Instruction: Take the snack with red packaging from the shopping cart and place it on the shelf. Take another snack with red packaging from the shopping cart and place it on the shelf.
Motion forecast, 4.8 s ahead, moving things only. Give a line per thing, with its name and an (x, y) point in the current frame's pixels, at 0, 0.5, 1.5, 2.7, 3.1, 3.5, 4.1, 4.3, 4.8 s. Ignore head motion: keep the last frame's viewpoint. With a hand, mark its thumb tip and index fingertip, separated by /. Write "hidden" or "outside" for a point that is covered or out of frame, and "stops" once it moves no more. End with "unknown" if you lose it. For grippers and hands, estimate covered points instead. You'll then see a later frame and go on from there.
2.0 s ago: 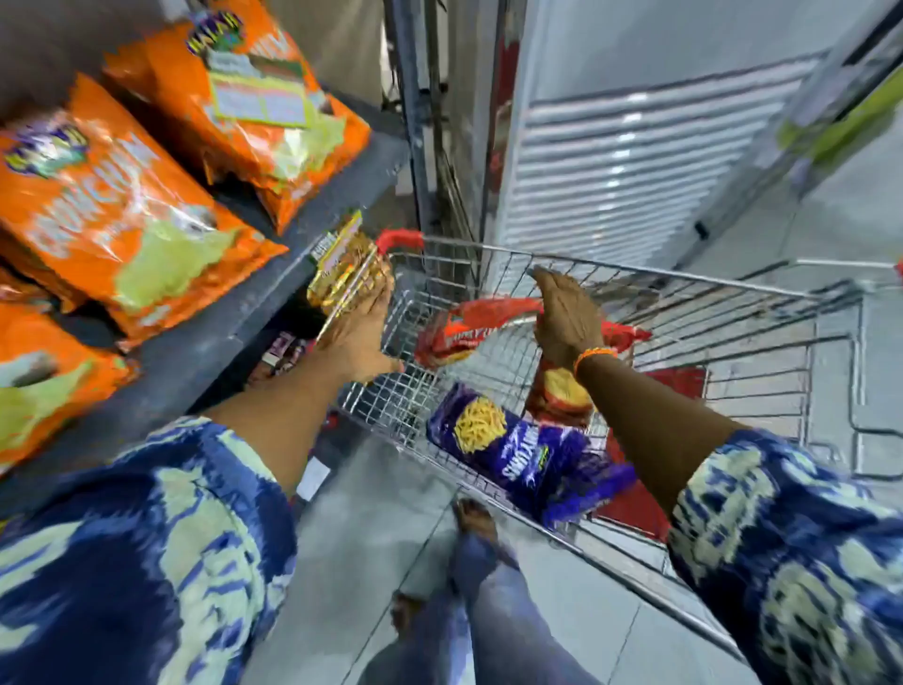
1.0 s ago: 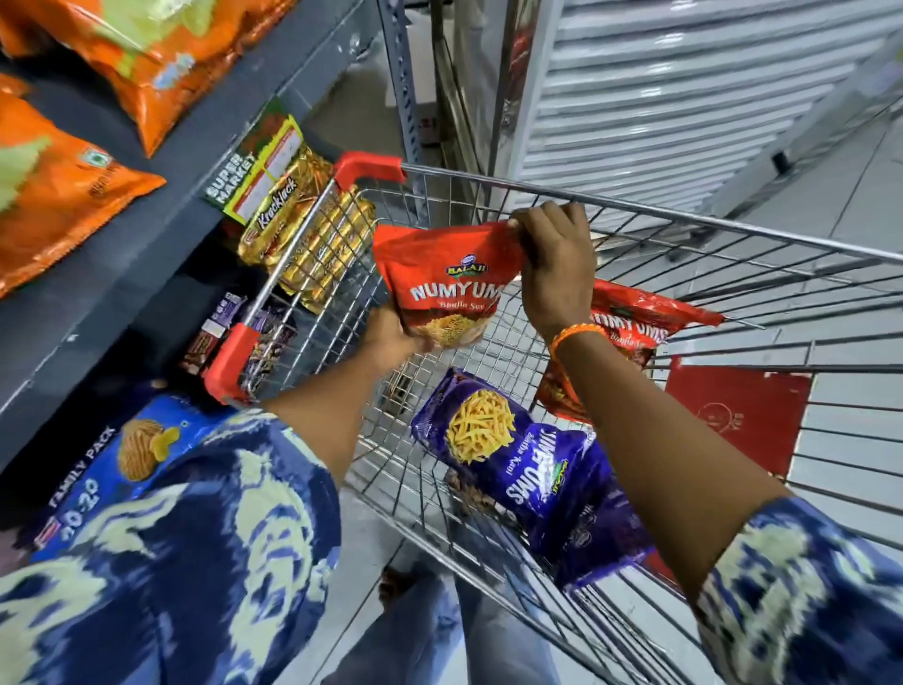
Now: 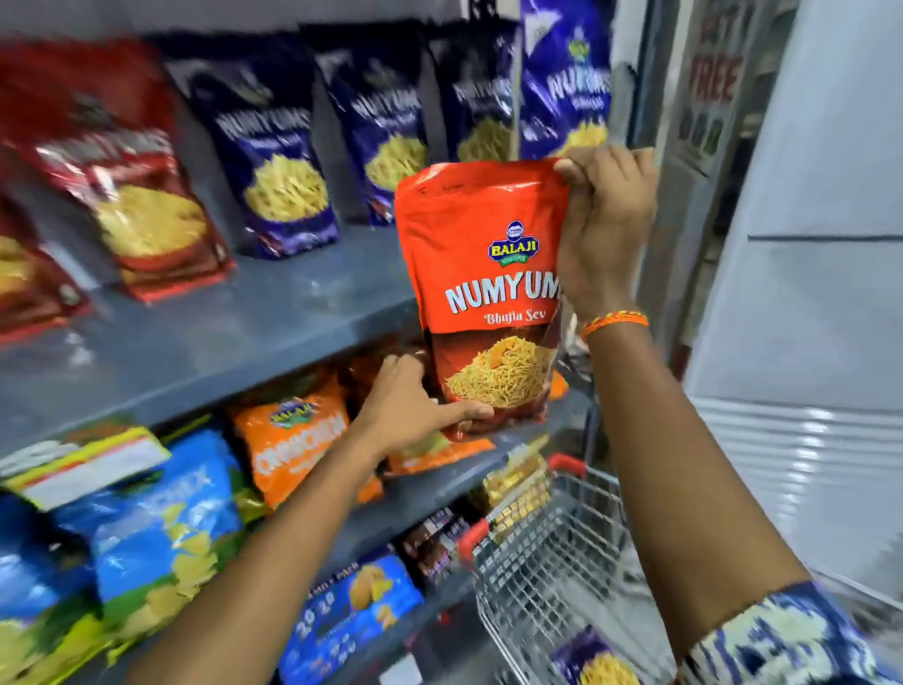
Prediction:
red Numyums snack pouch: (487, 294) (136, 148) (32, 176) hidden hidden hidden hidden hidden hidden
red Numyums snack pouch: (725, 641) (725, 641) (725, 641) (725, 641) (725, 641) (732, 636) (715, 636) (705, 600) (605, 403)
left hand: (492, 407)/(442, 403) (194, 289)/(165, 275) (79, 286)/outside (598, 548)/(584, 501) (655, 648)/(629, 596) outside/(668, 638) (675, 684)/(662, 646) (668, 656)/(647, 614) (571, 477)/(550, 448)
right hand: (587, 153)/(569, 185) outside outside (770, 429)/(765, 419) (828, 611)/(829, 599) (788, 652)/(794, 619) (799, 611)/(793, 605) (793, 569)/(784, 563) (704, 332)/(693, 334)

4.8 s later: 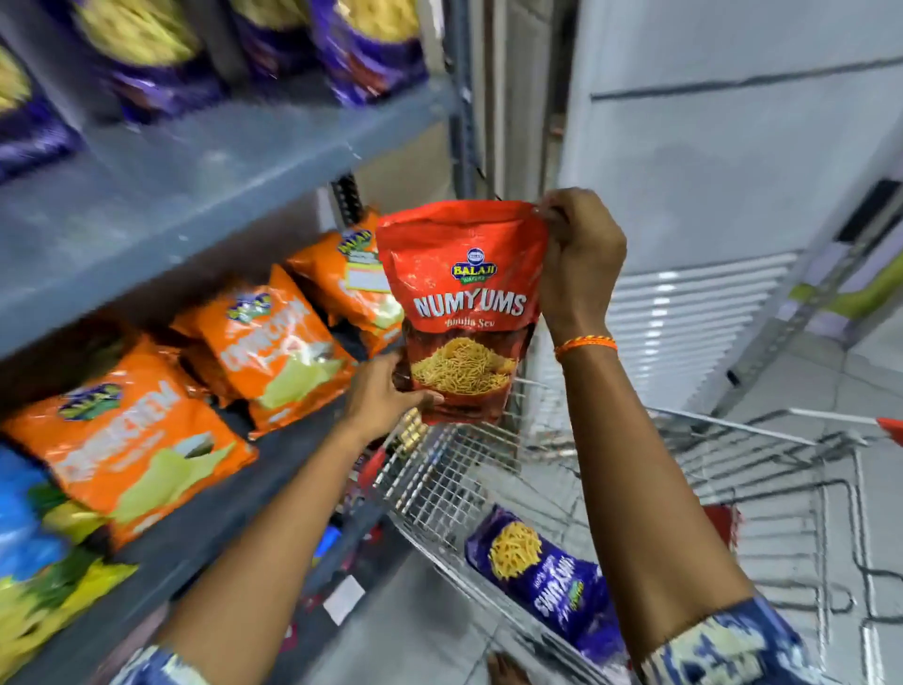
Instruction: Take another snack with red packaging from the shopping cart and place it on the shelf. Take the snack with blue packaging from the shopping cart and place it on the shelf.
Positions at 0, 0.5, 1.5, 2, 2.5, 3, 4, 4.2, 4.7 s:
red Numyums snack pouch: (466, 311) outside hidden hidden hidden hidden hidden hidden hidden
blue Numyums snack pouch: (539, 572) (539, 572) (539, 572) (539, 572) (539, 572) (539, 572) (531, 561) (529, 553) (547, 507)
left hand: (447, 395)/(425, 369) (48, 305)/outside outside unknown
right hand: (550, 213)/(541, 217) outside unknown

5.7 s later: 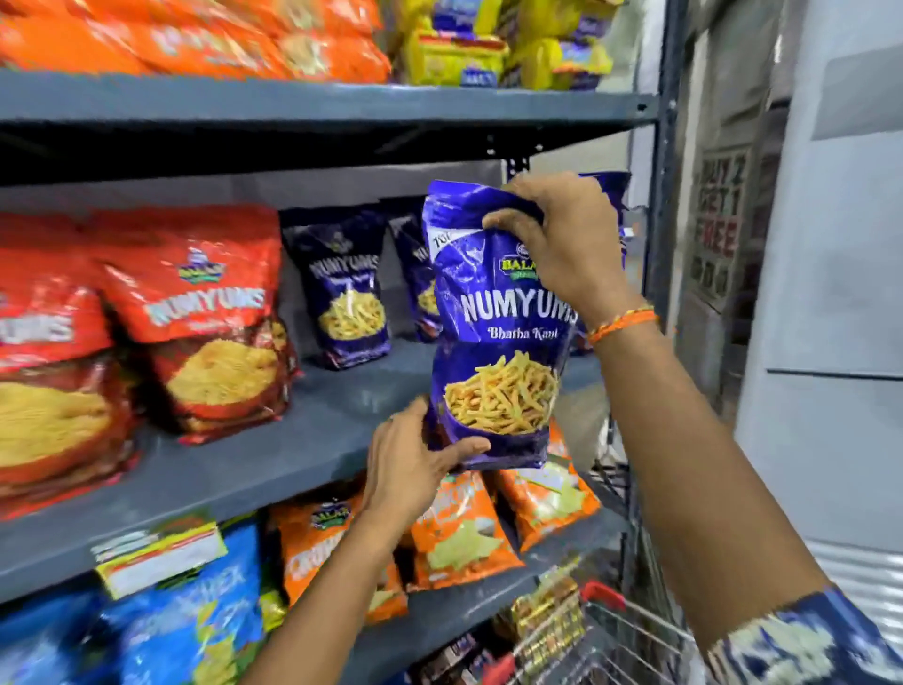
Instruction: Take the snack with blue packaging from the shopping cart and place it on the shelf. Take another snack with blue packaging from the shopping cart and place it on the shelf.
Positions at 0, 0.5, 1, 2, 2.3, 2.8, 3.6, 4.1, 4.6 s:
blue Numyums snack pouch: (501, 325) (386, 300) (358, 304) (341, 331) stops
blue Numyums snack pouch: hidden hidden hidden hidden outside outside outside (647, 579) (530, 297)
left hand: (483, 433)/(447, 413) (382, 375)/(352, 359) (360, 376)/(331, 362) (641, 613)/(606, 528) outside outside outside (629, 677)/(623, 616) (525, 389)/(491, 348)
right hand: (474, 207)/(485, 192) (337, 197)/(348, 188) (303, 210)/(313, 198) (683, 496)/(678, 468) outside outside outside (714, 532)/(707, 519) (580, 178)/(594, 181)

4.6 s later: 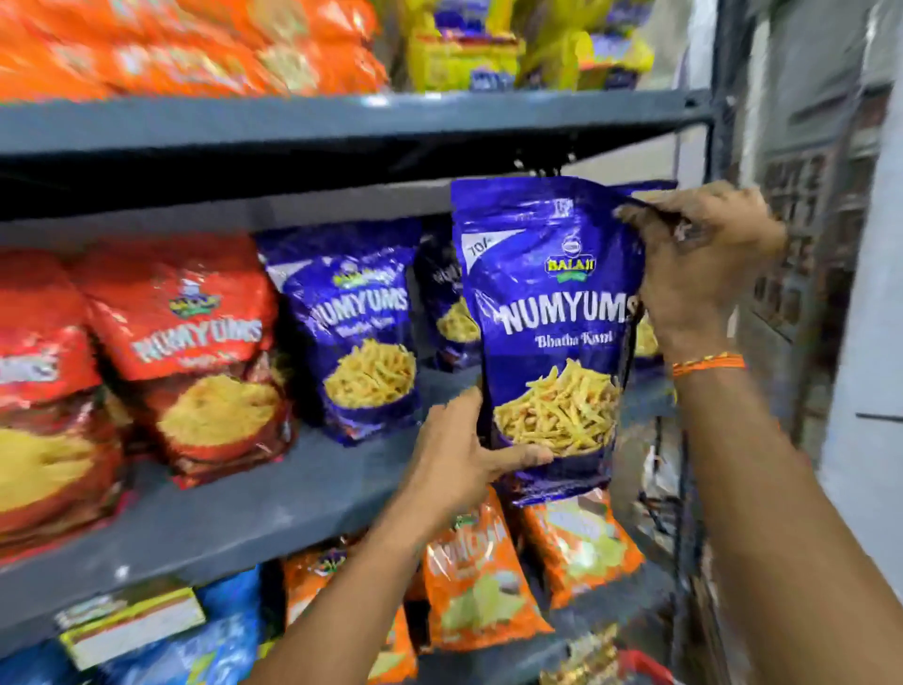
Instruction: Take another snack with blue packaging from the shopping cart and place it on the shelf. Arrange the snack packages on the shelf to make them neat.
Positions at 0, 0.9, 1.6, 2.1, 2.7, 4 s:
red Numyums snack pouch: (198, 356) (198, 356) (198, 356) (198, 356) (198, 356) (151, 377)
red Numyums snack pouch: (39, 395) (39, 395) (39, 395) (39, 395) (39, 395) outside
blue Numyums snack pouch: (555, 336) (489, 300) (500, 299) stops
left hand: (548, 446)/(510, 390) (376, 368)/(340, 350) (397, 413)/(326, 391) (398, 415)/(327, 391) (112, 436)/outside outside
right hand: (617, 191)/(636, 193) (474, 326)/(551, 266) (461, 388)/(541, 318) (462, 388)/(543, 315) (231, 452)/(306, 357) (107, 457)/(236, 349)

